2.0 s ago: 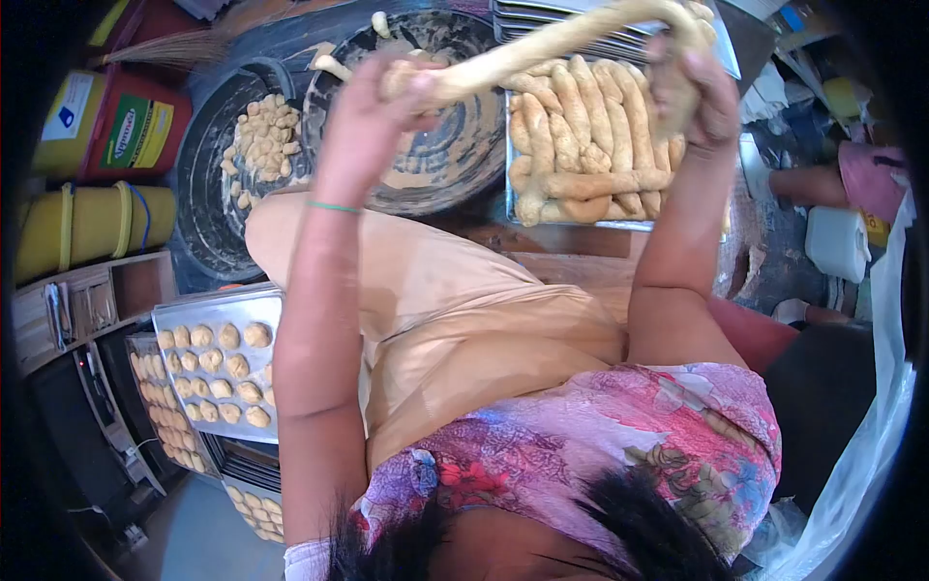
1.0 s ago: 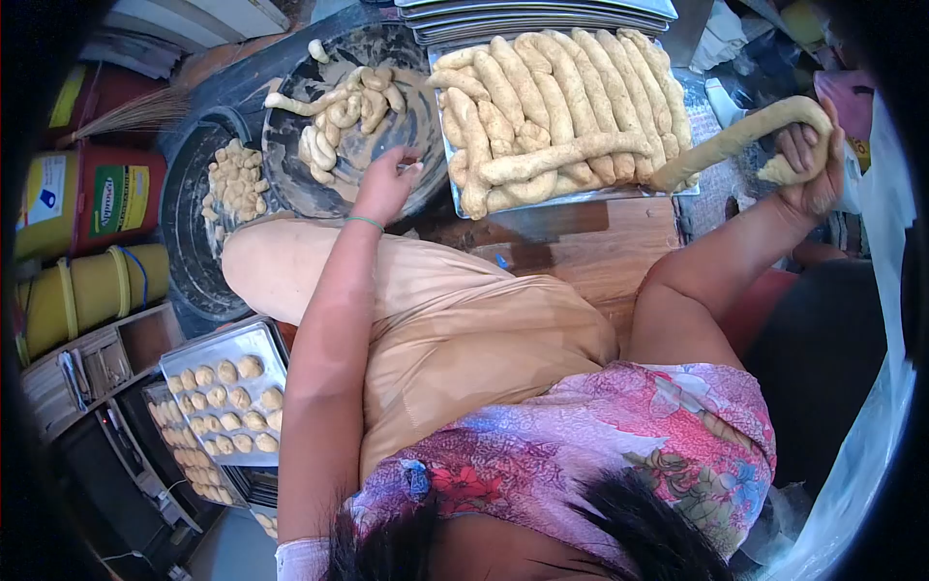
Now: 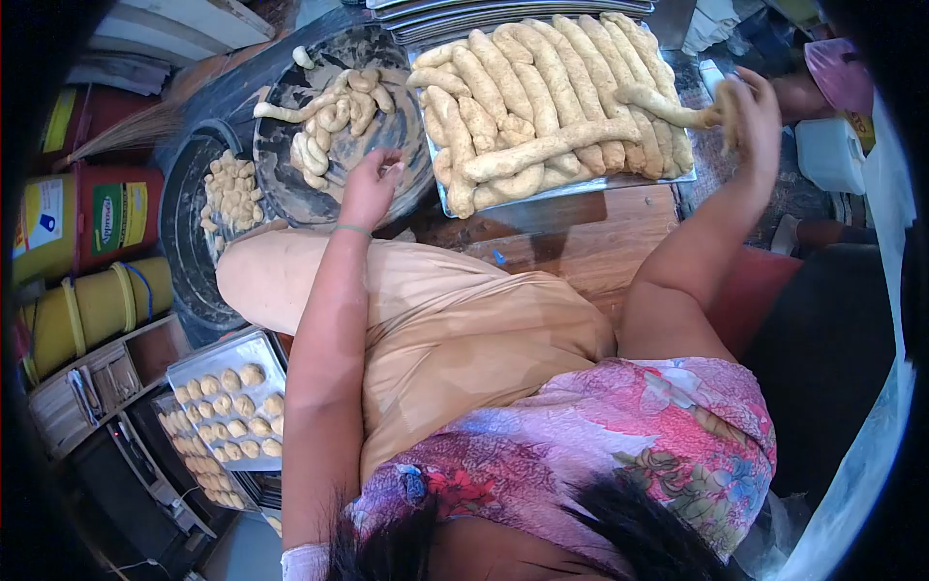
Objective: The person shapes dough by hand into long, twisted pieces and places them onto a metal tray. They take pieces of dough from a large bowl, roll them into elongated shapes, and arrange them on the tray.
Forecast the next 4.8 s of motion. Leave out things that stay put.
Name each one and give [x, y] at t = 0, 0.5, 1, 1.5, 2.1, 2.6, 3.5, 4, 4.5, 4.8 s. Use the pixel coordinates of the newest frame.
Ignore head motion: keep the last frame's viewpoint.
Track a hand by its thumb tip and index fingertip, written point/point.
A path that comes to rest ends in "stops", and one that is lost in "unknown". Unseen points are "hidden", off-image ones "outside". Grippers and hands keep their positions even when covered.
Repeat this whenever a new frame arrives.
long curved dough rope: [697, 116] [659, 83] [657, 86] [637, 110] [680, 117] stops
thick dough rope: hidden hidden hidden hidden [311, 96] [359, 81] [316, 79] [357, 196] [365, 196] [374, 191]
left hand: [400, 166]/[397, 155] [398, 169]/[393, 159] [396, 171]/[391, 162] [394, 172]/[391, 164] [311, 141]/[310, 136] [253, 147]/[247, 147] [242, 118]/[244, 120] [227, 120]/[230, 120] stops
right hand: [731, 76]/[738, 69] [652, 118]/[648, 95] [659, 99]/[662, 86] [634, 100]/[630, 77] [489, 20]/outside [366, 101]/[371, 89] [319, 50]/[323, 52] [338, 193]/[343, 172] [380, 202]/[381, 200] [351, 194]/[351, 186]

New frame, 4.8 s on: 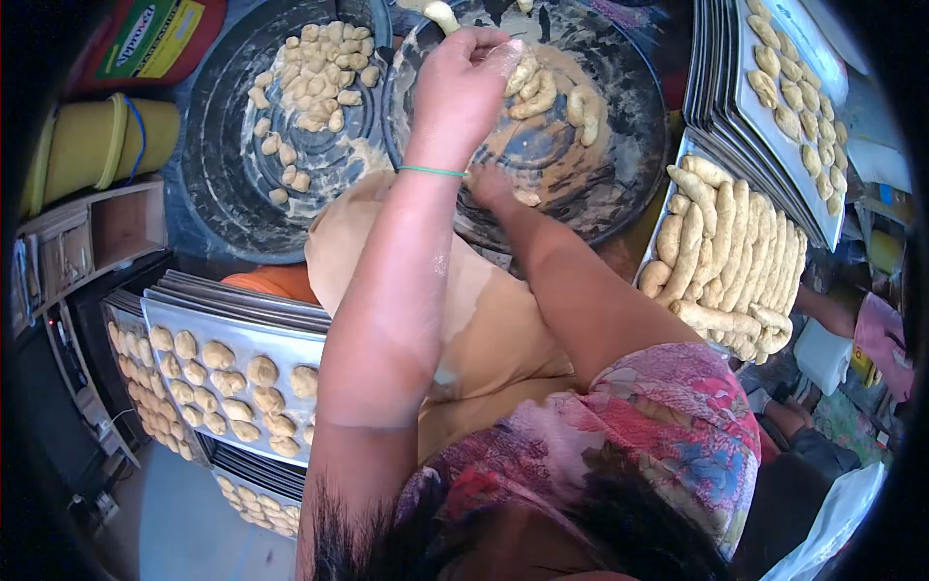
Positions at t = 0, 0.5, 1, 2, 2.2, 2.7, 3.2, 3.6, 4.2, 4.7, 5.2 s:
thick dough rope: [505, 190] [500, 189] [515, 176] [731, 308] [732, 303] [723, 306] stops
twisted dough rope: [584, 110] [584, 110] [584, 110] [584, 110] [584, 110] [584, 110] [584, 101] [579, 108] [592, 116] [547, 149] [566, 181]
left hand: [515, 49]/[503, 43] [516, 62]/[501, 54] [538, 116]/[486, 93] [680, 336]/[689, 294] [675, 335]/[686, 295] [662, 182]/[635, 141] [493, 118]/[468, 101] [504, 89]/[477, 75] [514, 94]/[488, 81] [524, 107]/[505, 89] [527, 112]/[508, 91]
right hand: [479, 178]/[482, 167] [487, 191]/[491, 178] [503, 130]/[488, 130] [751, 333]/[762, 301] [760, 329]/[763, 304] [775, 295]/[776, 274] [575, 104]/[587, 113] [570, 123]/[576, 125] [602, 87]/[616, 88] [567, 160]/[577, 156] [566, 163]/[584, 150]

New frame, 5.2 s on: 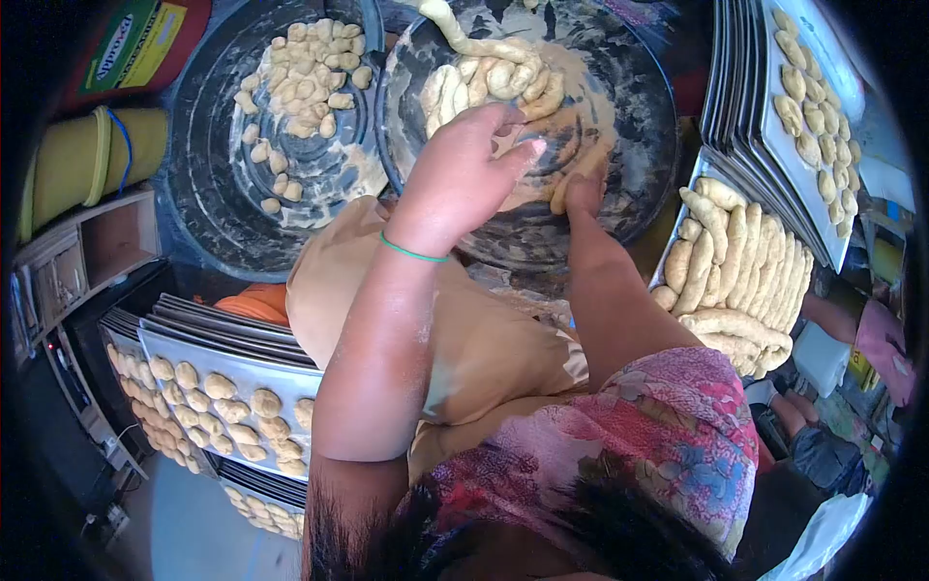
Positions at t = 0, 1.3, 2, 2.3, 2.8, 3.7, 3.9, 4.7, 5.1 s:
twisted dough rope: [569, 186] [697, 292] [732, 315] stops
medium dough rope: [546, 99] [546, 99] [546, 99] [545, 91] [536, 101] [479, 83] [512, 156] [805, 257] [792, 272]
left hand: [540, 147]/[517, 117] [619, 285]/[615, 238] [593, 222]/[570, 182] [458, 130]/[432, 114] [490, 111]/[463, 97] [472, 101]/[563, 87] [563, 192]/[598, 173] [519, 207]/[519, 206] [505, 205]/[506, 197]
right hand: [569, 167]/[589, 153] [734, 340]/[735, 282] [754, 271]/[760, 240] [518, 109]/[514, 110] [520, 103]/[552, 96] [498, 240]/[521, 140] [519, 42]/outside [853, 352]/[856, 324] [807, 321]/[815, 303]

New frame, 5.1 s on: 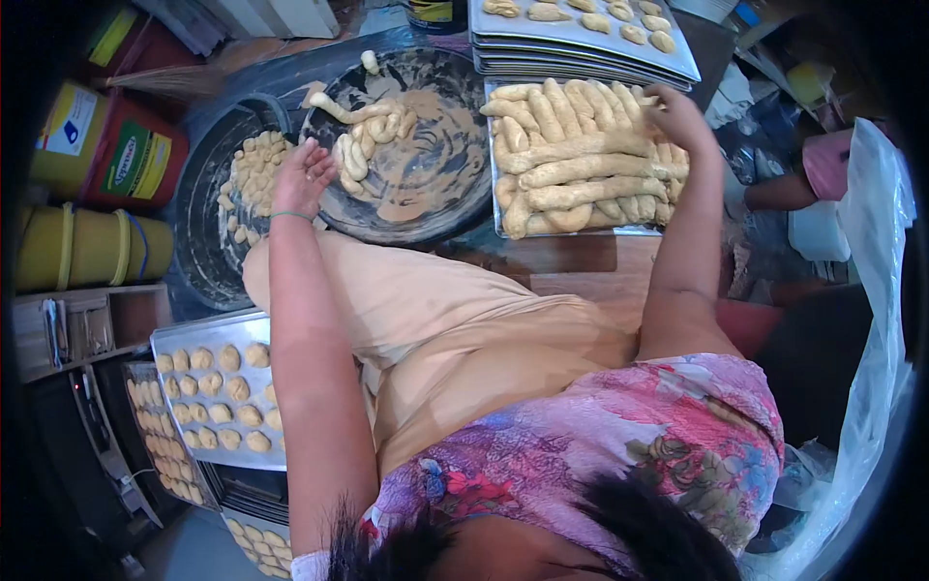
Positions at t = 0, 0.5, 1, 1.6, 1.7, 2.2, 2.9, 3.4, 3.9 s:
medium dough rope: [647, 110] [655, 132] [666, 138] [666, 145] [667, 152] [645, 117] hidden hidden hidden
short dough rope: [369, 61] [369, 61] [369, 61] [369, 61] [369, 61] [369, 61] [369, 61] [361, 43] [395, 205]
left hand: [308, 140]/[317, 143] [318, 141]/[323, 145] [323, 143]/[327, 147] [335, 145]/[335, 148] [337, 145]/[338, 149] [344, 155]/[344, 159] [331, 118]/[325, 124] [321, 119]/[319, 127] [334, 115]/[330, 124]
right hand: [650, 107]/[648, 92] [675, 139]/[677, 131] [671, 143]/[668, 130] [649, 141]/[652, 124] [644, 125]/[656, 116] [635, 84]/[660, 79] [370, 77]/[376, 67] [355, 41]/[357, 48] [402, 179]/[410, 163]

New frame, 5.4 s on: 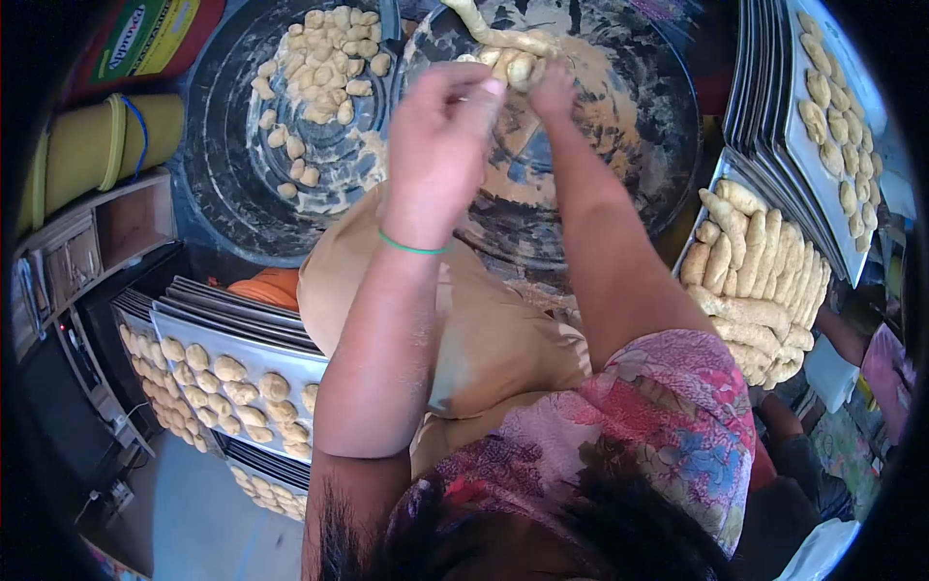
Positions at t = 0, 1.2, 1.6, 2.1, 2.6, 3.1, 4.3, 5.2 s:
short dough rope: [525, 119] [522, 151] [744, 269] [737, 274] [736, 266] [738, 273] hidden [739, 287]
small thin knife: hidden hidden hidden [438, 159] [435, 149] hidden hidden [417, 71]
left hand: [500, 88]/[490, 79] [502, 83]/[498, 79] [506, 150]/[498, 140] [471, 193]/[463, 178] [503, 177]/[489, 165] [522, 209]/[505, 194] [520, 191]/[498, 168] [428, 101]/[408, 102]
right hand: [537, 83]/[547, 60] [526, 135]/[516, 103] [747, 291]/[741, 262] [773, 324]/[770, 289] [768, 315]/[775, 284] [757, 316]/[761, 290] [693, 352]/[693, 343] [544, 164]/[546, 144]

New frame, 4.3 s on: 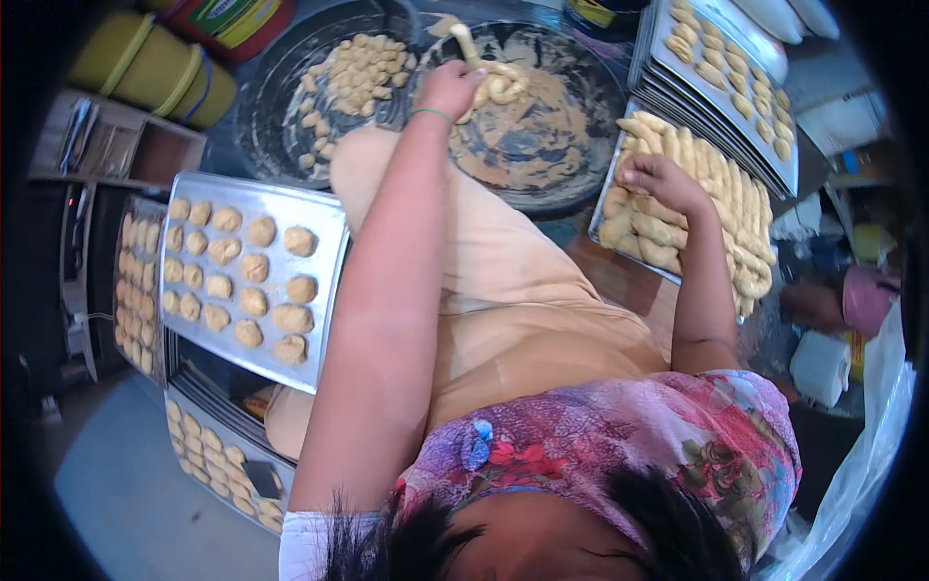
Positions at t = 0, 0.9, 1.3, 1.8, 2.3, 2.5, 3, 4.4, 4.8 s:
long thin dough rope: [459, 104] [459, 104] [459, 104] [452, 119] [472, 120] [542, 90] [562, 105] [490, 161] [513, 124]
small thin knife: hidden [437, 26] [431, 22] [422, 24] hidden hidden hidden [405, 25] hidden
left hand: [481, 73]/[471, 75] [440, 36]/[428, 44] [432, 27]/[421, 28] [425, 37]/[413, 36] [438, 31]/[427, 31] [437, 32]/[427, 32] [430, 39]/[419, 38] [421, 39]/[410, 37] [440, 39]/[427, 34]
right hand: [625, 180]/[625, 180] [508, 129]/[511, 123] [454, 156]/[458, 159] [450, 93]/[452, 84] [490, 101]/[485, 88] [553, 61]/[553, 54] [515, 122]/[526, 115] [464, 92]/[472, 84] [477, 135]/[472, 136]

